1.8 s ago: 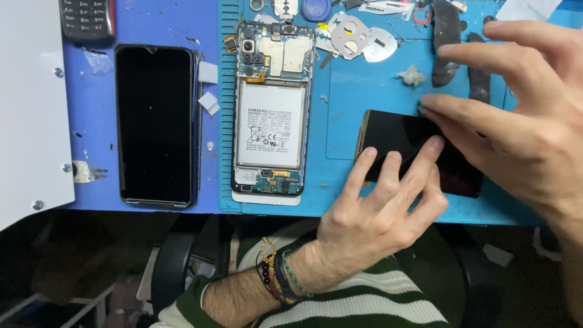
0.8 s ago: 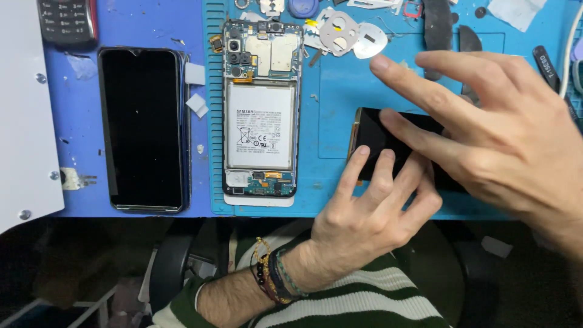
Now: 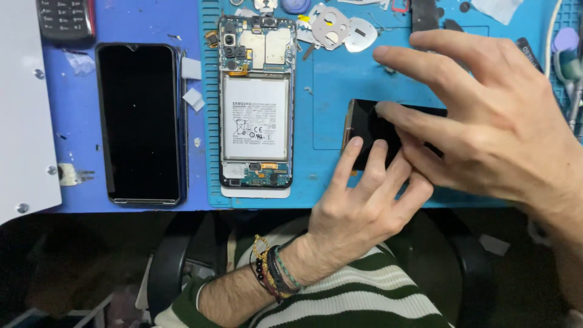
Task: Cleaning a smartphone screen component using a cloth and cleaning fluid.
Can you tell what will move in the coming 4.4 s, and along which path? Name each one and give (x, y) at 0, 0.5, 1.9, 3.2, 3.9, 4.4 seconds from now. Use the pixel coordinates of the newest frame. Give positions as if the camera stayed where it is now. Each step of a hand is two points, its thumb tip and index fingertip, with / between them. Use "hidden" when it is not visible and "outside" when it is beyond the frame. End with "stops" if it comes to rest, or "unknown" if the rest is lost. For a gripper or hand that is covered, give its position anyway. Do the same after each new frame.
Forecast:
small wad of old adhesive: (395, 67) (395, 67) (403, 68) (423, 86) stops
whitish strip of adhesive residue: hidden hidden hidden (410, 107) (403, 126) (386, 115)
left hand: (410, 177)/(410, 168) (420, 170)/(417, 163) (424, 178)/(427, 162) (419, 175)/(421, 160) (419, 175)/(422, 160) (420, 176)/(424, 165)
right hand: (413, 126)/(388, 104) (427, 99)/(427, 99) (419, 75)/(410, 48) (456, 120)/(405, 114) (432, 128)/(410, 113) (413, 111)/(401, 104)

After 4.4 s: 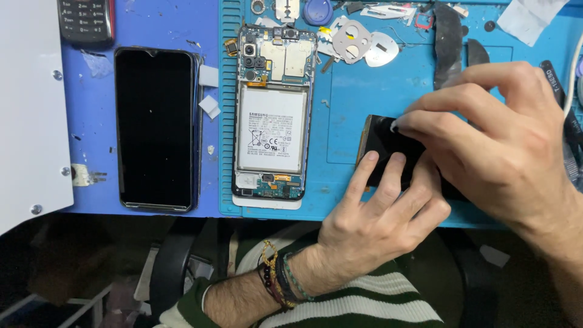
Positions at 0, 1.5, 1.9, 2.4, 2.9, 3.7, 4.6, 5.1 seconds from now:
whitish strip of adhesive residue: (395, 128) (386, 127) (390, 131) (401, 134) (388, 125) (398, 135) (383, 139) (391, 136)
right hand: (423, 125)/(412, 118) (437, 120)/(390, 96) (452, 128)/(408, 113) (454, 147)/(415, 129) (435, 117)/(399, 104) (464, 132)/(417, 125) (418, 153)/(393, 124) (438, 145)/(393, 139)

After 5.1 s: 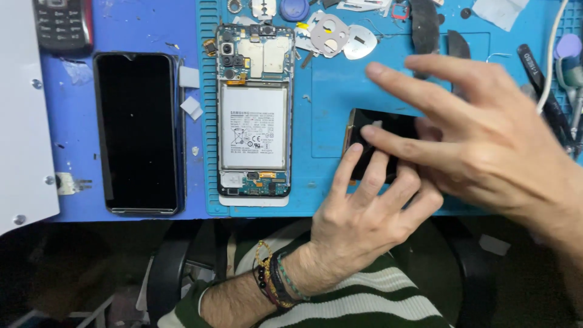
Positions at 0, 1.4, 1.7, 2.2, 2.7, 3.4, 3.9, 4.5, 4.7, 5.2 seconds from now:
whitish strip of adhesive residue: (376, 125) (399, 127) (403, 132) (400, 134) (400, 126) (386, 136) (393, 137) (391, 131) (404, 140) (392, 139)
right hand: (422, 132)/(378, 128) (448, 124)/(398, 127) (468, 131)/(410, 132) (458, 130)/(404, 133) (436, 148)/(390, 130) (430, 135)/(397, 123) (444, 135)/(404, 126) (420, 154)/(403, 121) (457, 163)/(417, 140) (431, 165)/(406, 137)

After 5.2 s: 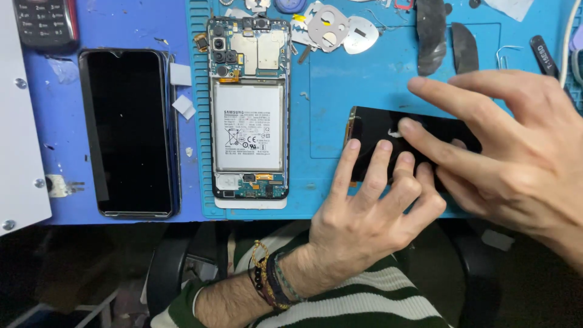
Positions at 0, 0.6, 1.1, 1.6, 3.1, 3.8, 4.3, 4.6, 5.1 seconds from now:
whitish strip of adhesive residue: (395, 133) (397, 133) (396, 134) (407, 143) (401, 131) (410, 127) (389, 123) (392, 121) (394, 122)
right hand: (436, 161)/(410, 132) (447, 160)/(410, 132) (446, 160)/(407, 128) (467, 170)/(423, 139) (467, 139)/(417, 122) (496, 137)/(420, 128) (458, 110)/(400, 106) (460, 122)/(404, 107) (467, 128)/(415, 114)

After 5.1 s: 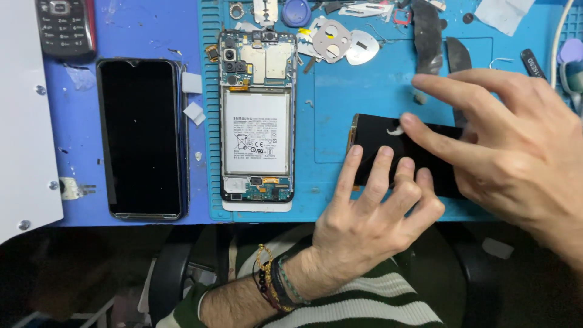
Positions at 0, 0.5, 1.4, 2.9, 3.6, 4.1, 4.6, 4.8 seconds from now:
smartphone display panel: (412, 156) (409, 157) (409, 160) (413, 161) (420, 160) (423, 159) (472, 179) (481, 187)
whitish strip of adhesive residue: (395, 130) (388, 129) (404, 138) (402, 145) (416, 155) (457, 102) hidden hidden
left hand: (416, 184)/(422, 173) (415, 185)/(424, 173) (414, 186)/(422, 177) (416, 189)/(425, 177) (419, 189)/(427, 177) (420, 189)/(433, 178) (496, 239)/(488, 170) (487, 221)/(494, 154)
right hand: (463, 135)/(415, 123) (427, 137)/(398, 112) (454, 154)/(412, 135) (470, 139)/(411, 134) (461, 184)/(424, 153) (474, 109)/(478, 113) (540, 161)/(550, 140) outside

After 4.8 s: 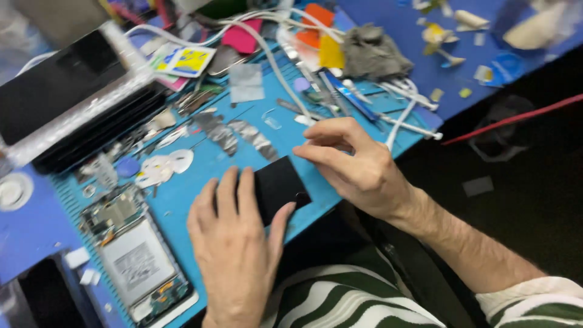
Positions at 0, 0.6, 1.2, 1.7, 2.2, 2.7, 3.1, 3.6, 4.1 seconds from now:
smartphone display panel: (264, 194) (277, 172) (152, 168) (265, 164) (239, 174) (196, 197) (132, 201) (149, 200) (166, 183)
left hand: (294, 209)/(248, 174) (302, 181)/(256, 151) (199, 182)/(195, 176) (291, 171)/(257, 123) (284, 174)/(215, 134) (240, 219)/(163, 145) (54, 225)/(141, 132) (89, 217)/(186, 157) (136, 228)/(128, 152)
right hand: (313, 159)/(300, 151) (502, 157)/(501, 151) (562, 167)/(537, 163) (437, 183)/(441, 180) (427, 188)/(441, 206) (352, 253)/(326, 259) unknown

